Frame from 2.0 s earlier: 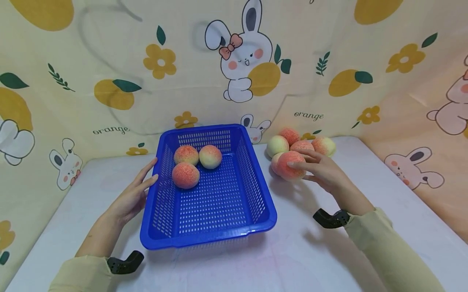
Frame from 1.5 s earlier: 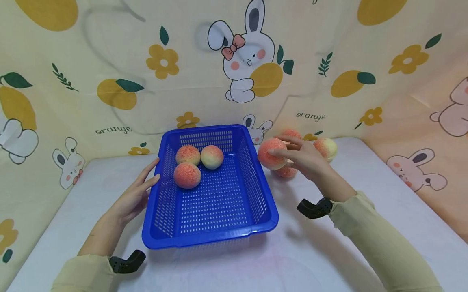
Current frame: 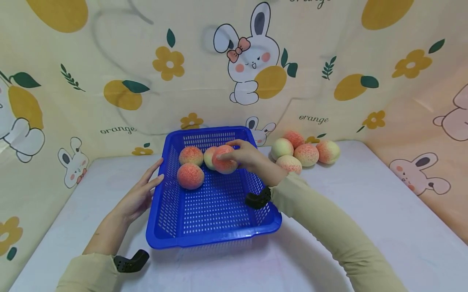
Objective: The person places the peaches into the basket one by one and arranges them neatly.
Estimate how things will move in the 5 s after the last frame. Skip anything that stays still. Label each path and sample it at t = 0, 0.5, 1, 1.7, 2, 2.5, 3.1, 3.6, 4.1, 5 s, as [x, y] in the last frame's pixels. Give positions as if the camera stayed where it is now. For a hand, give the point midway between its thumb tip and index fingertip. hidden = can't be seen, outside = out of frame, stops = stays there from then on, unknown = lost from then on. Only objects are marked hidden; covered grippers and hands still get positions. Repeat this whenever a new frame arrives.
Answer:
pink and yellow peach: [225, 160] [219, 169] [218, 173] stops
right hand: [227, 151] [220, 161] [219, 164] [217, 165] [222, 158] [238, 149] [268, 141] [285, 147] [289, 156] [290, 162]

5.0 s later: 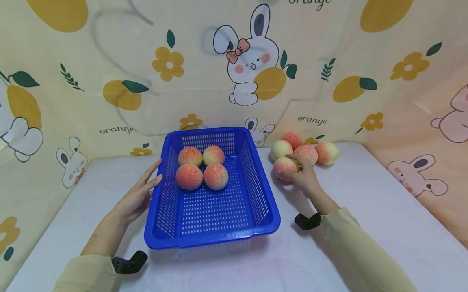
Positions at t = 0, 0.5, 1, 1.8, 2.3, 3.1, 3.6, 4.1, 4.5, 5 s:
pink and yellow peach: [286, 169] [282, 165] [277, 154] [264, 142] [251, 140] [232, 151] [232, 158] [228, 171] stops
right hand: [289, 163] [287, 158] [282, 146] [270, 133] [256, 129] [235, 143] [236, 150] [232, 158] [232, 154] [243, 144]

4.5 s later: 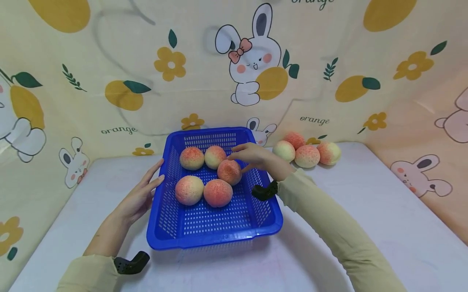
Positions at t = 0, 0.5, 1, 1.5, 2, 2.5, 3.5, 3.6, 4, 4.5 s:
pink and yellow peach: [284, 151] [284, 151] [284, 151] [284, 151] [284, 151] [281, 156] [280, 166] [279, 164] [278, 153] [269, 143]
right hand: [234, 154] [245, 144] [265, 132] [278, 132] [281, 135] [282, 143] [280, 161] [280, 158] [283, 144] [274, 135]

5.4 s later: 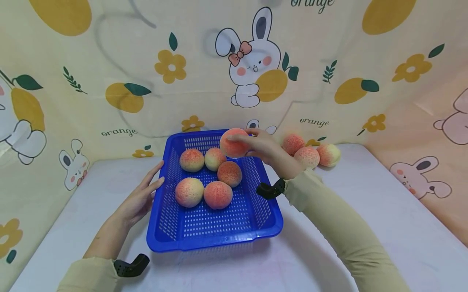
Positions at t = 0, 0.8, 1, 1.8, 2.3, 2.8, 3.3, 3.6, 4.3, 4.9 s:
pink and yellow peach: [235, 144] [212, 155] [209, 159] [204, 168] [206, 171] [205, 177] stops
right hand: [240, 135] [216, 148] [213, 153] [205, 164] [212, 162] [211, 165] [215, 163] [222, 157] [254, 142] [274, 139]

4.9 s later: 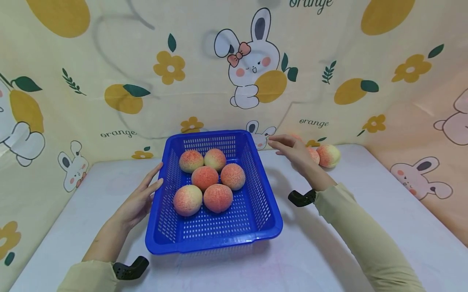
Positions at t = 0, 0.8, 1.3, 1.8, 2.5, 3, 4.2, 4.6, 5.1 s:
pink and yellow peach: [313, 155] [313, 155] [301, 160] [302, 160] [297, 162] [292, 163] [276, 159] [270, 155] [253, 158]
right hand: [274, 140] [297, 141] [303, 144] [305, 150] [300, 156] [296, 157] [282, 149] [276, 144] [258, 147]

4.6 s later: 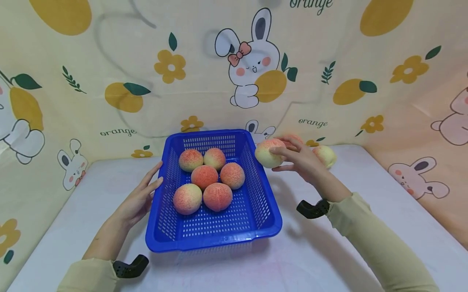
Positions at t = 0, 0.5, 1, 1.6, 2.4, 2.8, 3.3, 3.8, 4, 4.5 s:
pink and yellow peach: [271, 153] [254, 156] [241, 169] [235, 187] [238, 192] [238, 194] [240, 203] stops
right hand: [276, 144] [258, 146] [242, 160] [236, 179] [240, 189] [240, 191] [240, 193] [250, 173] [258, 160] [298, 133]

